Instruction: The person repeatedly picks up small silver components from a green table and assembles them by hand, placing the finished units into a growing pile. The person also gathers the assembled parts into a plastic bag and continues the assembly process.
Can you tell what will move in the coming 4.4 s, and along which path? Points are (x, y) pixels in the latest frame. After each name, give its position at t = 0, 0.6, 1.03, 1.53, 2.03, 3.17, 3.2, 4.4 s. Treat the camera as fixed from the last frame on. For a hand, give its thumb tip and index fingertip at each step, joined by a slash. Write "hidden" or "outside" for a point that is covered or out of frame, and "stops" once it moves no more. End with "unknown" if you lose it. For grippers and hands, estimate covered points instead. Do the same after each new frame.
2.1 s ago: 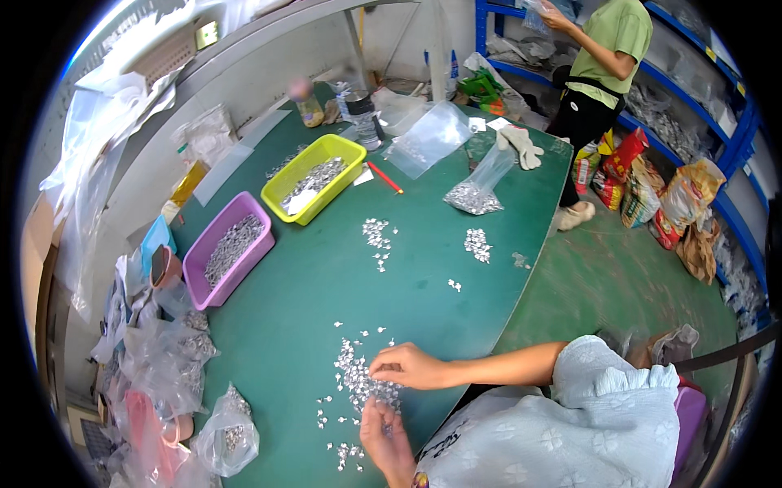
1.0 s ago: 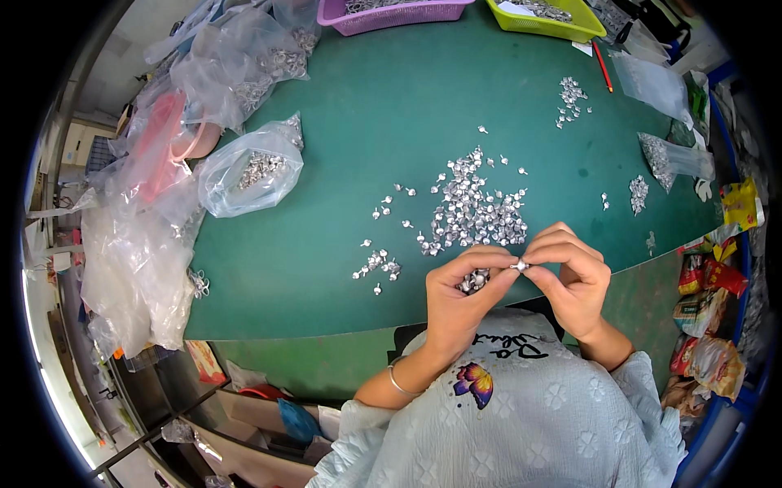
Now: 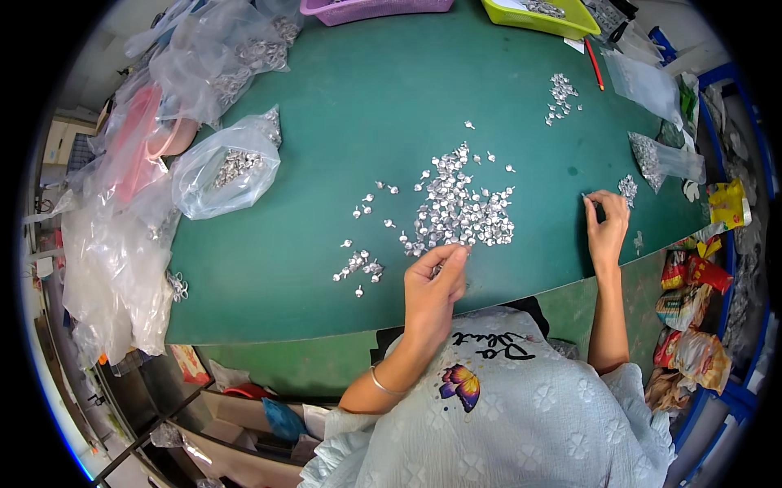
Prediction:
handful of small silver components: (437, 270) hidden hidden hidden hidden (453, 293) (453, 294) (457, 321)
small silver component: hidden hidden hidden hidden hidden (493, 280) (494, 281) (512, 306)
left hand: (461, 251)/(468, 249) (463, 248)/(484, 262) (435, 252)/(463, 257) (426, 257)/(442, 257) (421, 271)/(434, 268) (487, 290)/(490, 267) (486, 291)/(489, 267) (506, 315)/(506, 294)
right hand: (589, 201)/(592, 199) (469, 149)/(457, 122) (476, 205)/(460, 181) (449, 229)/(445, 201) (469, 208)/(472, 202) (505, 290)/(502, 279) (505, 292)/(503, 280) (511, 309)/(517, 299)

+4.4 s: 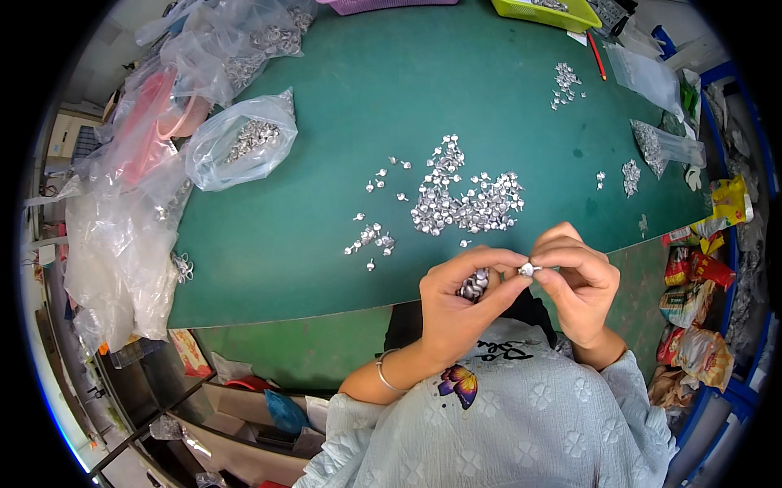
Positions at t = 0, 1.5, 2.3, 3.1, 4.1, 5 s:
handful of small silver components: (474, 285) (460, 267) (454, 266) (454, 305) (466, 279) (491, 251)
small silver component: hidden (516, 214) (501, 249) (515, 276) hidden hidden
left hand: (522, 280)/(523, 256) (491, 253)/(491, 237) (492, 258)/(495, 241) (499, 283)/(502, 267) (474, 252)/(479, 258) (494, 237)/(503, 228)
right hand: (527, 273)/(533, 261) (519, 217)/(515, 212) (512, 250)/(510, 244) (519, 277)/(523, 269) (522, 181)/(521, 171) (535, 174)/(534, 164)

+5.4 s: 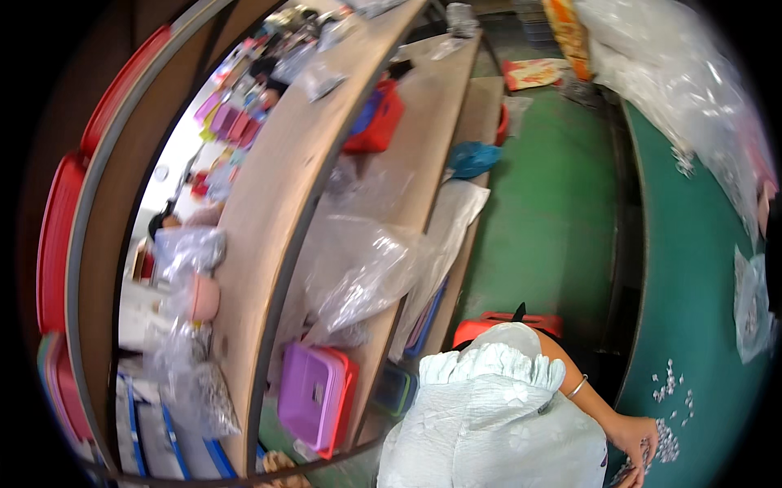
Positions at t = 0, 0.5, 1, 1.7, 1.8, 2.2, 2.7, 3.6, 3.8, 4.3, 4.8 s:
handful of small silver components: hidden hidden hidden (624, 478) (620, 482) (622, 478) (626, 473) (619, 468) (617, 472) (609, 462) (594, 450)
left hand: (636, 468)/(641, 463) (638, 446)/(645, 438) (647, 453)/(652, 446) outside outside outside outside outside outside (622, 467)/(614, 469) (603, 459)/(600, 469)
right hand: (637, 469)/(639, 467) (643, 442)/(649, 437) (648, 450)/(657, 443) outside outside outside outside outside outside outside (613, 477)/(619, 479)

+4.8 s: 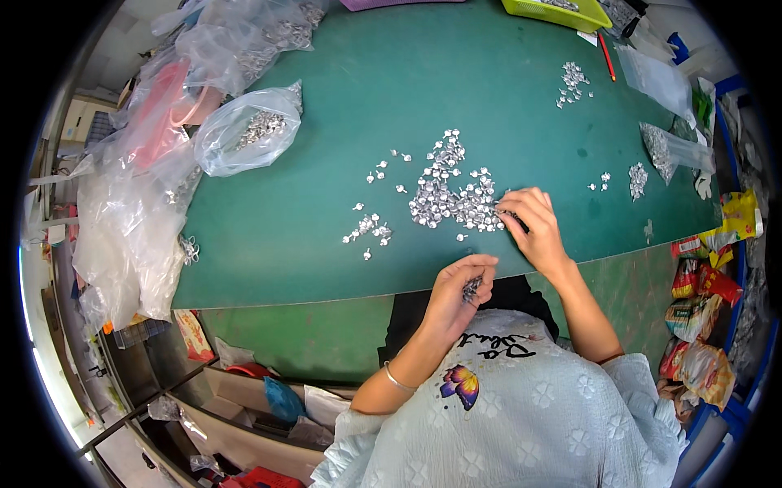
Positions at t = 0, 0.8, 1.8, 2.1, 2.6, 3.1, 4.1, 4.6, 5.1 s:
handful of small silver components: (472, 289) (470, 261) (474, 279) (474, 286) hidden hidden (467, 267) (469, 281) (470, 286)
small silver component: (497, 210) (511, 241) (517, 260) (521, 266) (590, 187) hidden hidden hidden hidden
small silver component: hidden hidden hidden hidden hidden (515, 189) (505, 242) (516, 264) (521, 268)
left hand: (481, 267)/(495, 260) (503, 254)/(500, 231) (510, 272)/(512, 256) (513, 277)/(516, 258) (460, 249)/(478, 265) (466, 254)/(475, 251) (500, 255)/(499, 237) (505, 268)/(507, 257) (511, 275)/(511, 261)
right hand: (504, 216)/(505, 208) (516, 241)/(519, 237) (522, 265)/(530, 256) (523, 272)/(531, 263) (592, 191)/(595, 191) (520, 193)/(521, 186) (513, 245)/(517, 237) (518, 275)/(525, 259) (522, 274)/(529, 261)

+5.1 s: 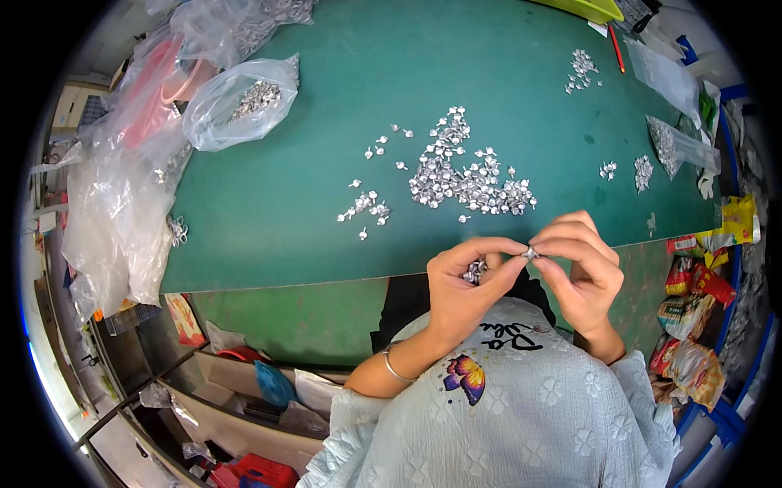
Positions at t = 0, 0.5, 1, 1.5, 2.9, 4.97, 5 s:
handful of small silver components: (475, 271) (479, 272) (482, 273) (471, 225) (483, 234) (475, 260) (475, 262)
small silver component: (530, 254) (535, 254) (538, 253) (517, 216) hidden hidden hidden
left hand: (519, 261)/(520, 245) (525, 264)/(527, 249) (530, 265)/(530, 247) (508, 214)/(507, 205) (509, 225)/(513, 222) (483, 236)/(489, 238) (485, 237)/(490, 237)
right hand: (531, 260)/(540, 247) (535, 261)/(540, 246) (536, 259)/(538, 246) (519, 225)/(520, 212) (520, 226)/(519, 221) (529, 209)/(532, 196) (529, 209)/(531, 195)

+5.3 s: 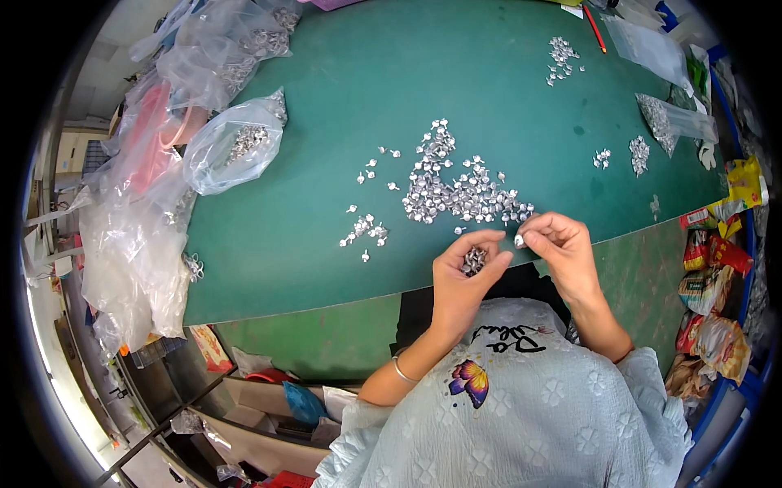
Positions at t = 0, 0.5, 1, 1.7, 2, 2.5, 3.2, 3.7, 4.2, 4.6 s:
handful of small silver components: (474, 261) (472, 276) (473, 289) (474, 290) (470, 283) (405, 249) (332, 211) (243, 154) hidden hidden
small silver component: (519, 240) (516, 257) (523, 266) (524, 267) (517, 257) hidden hidden hidden hidden hidden
left hand: (504, 257)/(502, 237) (508, 268)/(511, 252) (515, 276)/(516, 256) (515, 280)/(516, 260) (508, 267)/(508, 249) outside (316, 189)/(322, 167) (228, 153)/(236, 136) (224, 141)/(226, 136) (394, 243)/(366, 212)
right hand: (525, 236)/(521, 233) (521, 262)/(522, 250) (527, 267)/(526, 258) (531, 264)/(526, 258) (524, 259)/(520, 249) (514, 224)/(507, 215) (532, 202)/(527, 196) (532, 197)/(527, 191) (530, 201)/(527, 191) (474, 228)/(504, 167)

